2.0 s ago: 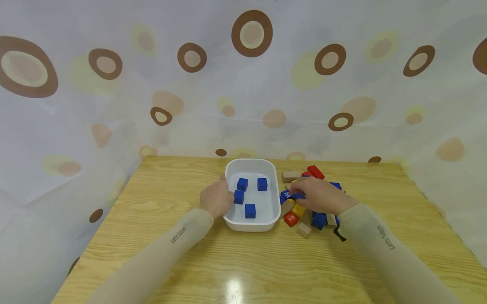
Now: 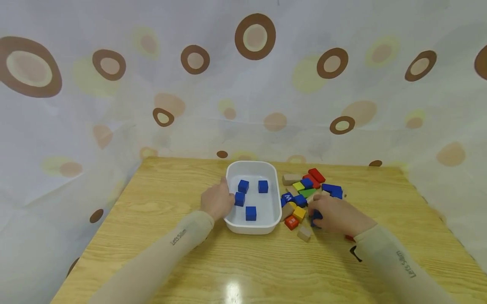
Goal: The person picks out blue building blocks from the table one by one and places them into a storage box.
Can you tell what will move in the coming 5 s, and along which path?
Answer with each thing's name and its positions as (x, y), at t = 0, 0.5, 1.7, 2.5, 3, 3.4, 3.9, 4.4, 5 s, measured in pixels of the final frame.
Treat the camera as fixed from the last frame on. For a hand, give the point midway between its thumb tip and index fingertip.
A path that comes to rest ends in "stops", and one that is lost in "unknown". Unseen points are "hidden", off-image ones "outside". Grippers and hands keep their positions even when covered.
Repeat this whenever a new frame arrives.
plain blue cube block: (316, 220) (308, 204) (255, 183) (252, 191) stops
right hand: (314, 218) (305, 207) (258, 186) (255, 190) (255, 190) (256, 190) (279, 193) (289, 195) (282, 198)

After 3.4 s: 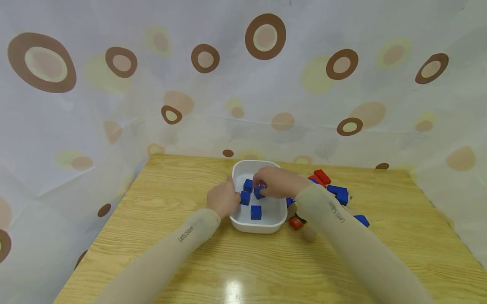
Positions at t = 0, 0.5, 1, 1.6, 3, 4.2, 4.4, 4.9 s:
small blue block: hidden hidden hidden (289, 193) (288, 195) (298, 181) (289, 178) (266, 179)
right hand: (262, 189) (285, 192) (295, 196) (288, 198) (287, 200) (300, 185) (290, 180) (265, 179)

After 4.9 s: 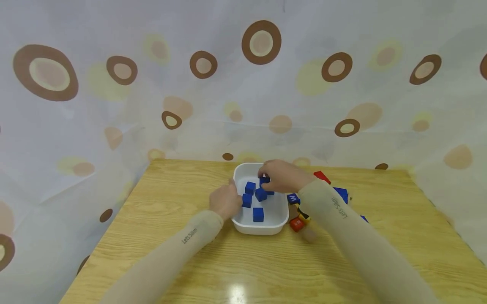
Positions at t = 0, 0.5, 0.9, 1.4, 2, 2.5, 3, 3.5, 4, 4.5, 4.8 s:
small blue block: (265, 181) (251, 176) (251, 174) (256, 177) (258, 182) stops
right hand: (265, 181) (253, 175) (255, 174) (263, 178) (265, 176) (281, 183) (296, 189) (292, 195) stops

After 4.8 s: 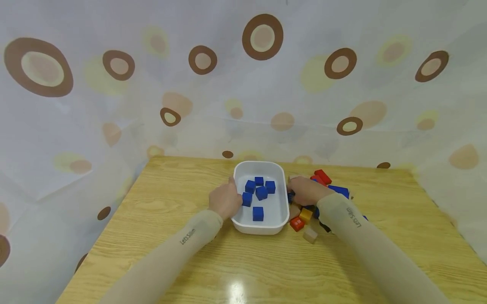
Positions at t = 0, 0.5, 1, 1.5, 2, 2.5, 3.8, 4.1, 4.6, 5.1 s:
blue block with white letter W: (291, 196) (290, 192) (293, 181) (282, 174) (261, 178) (255, 191) (260, 203) stops
right hand: (292, 196) (290, 194) (293, 181) (282, 175) (262, 181) (259, 191) (265, 195) (274, 194) (292, 193) (307, 200)

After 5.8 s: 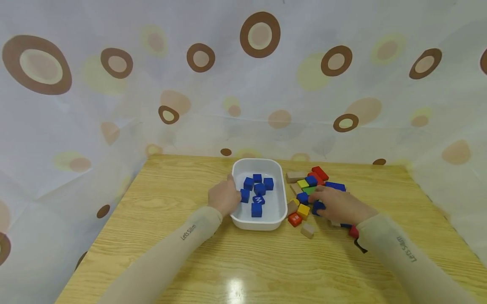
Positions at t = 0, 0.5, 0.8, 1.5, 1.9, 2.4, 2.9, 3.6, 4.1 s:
plain blue cube block: (318, 208) (318, 208) (317, 208) (309, 202) (297, 196) (278, 190) (267, 195) (266, 200) (268, 208)
right hand: (315, 206) (316, 208) (315, 208) (308, 203) (295, 196) (277, 192) (267, 196) (267, 199) (268, 202)

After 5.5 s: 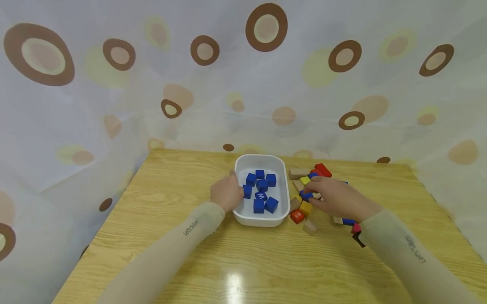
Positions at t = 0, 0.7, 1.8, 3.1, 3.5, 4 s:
plain blue cube block: (348, 221) (348, 221) (346, 218) (314, 197) (289, 190) (269, 180)
right hand: (309, 198) (331, 210) (342, 218) (311, 199) (287, 191) (271, 184)

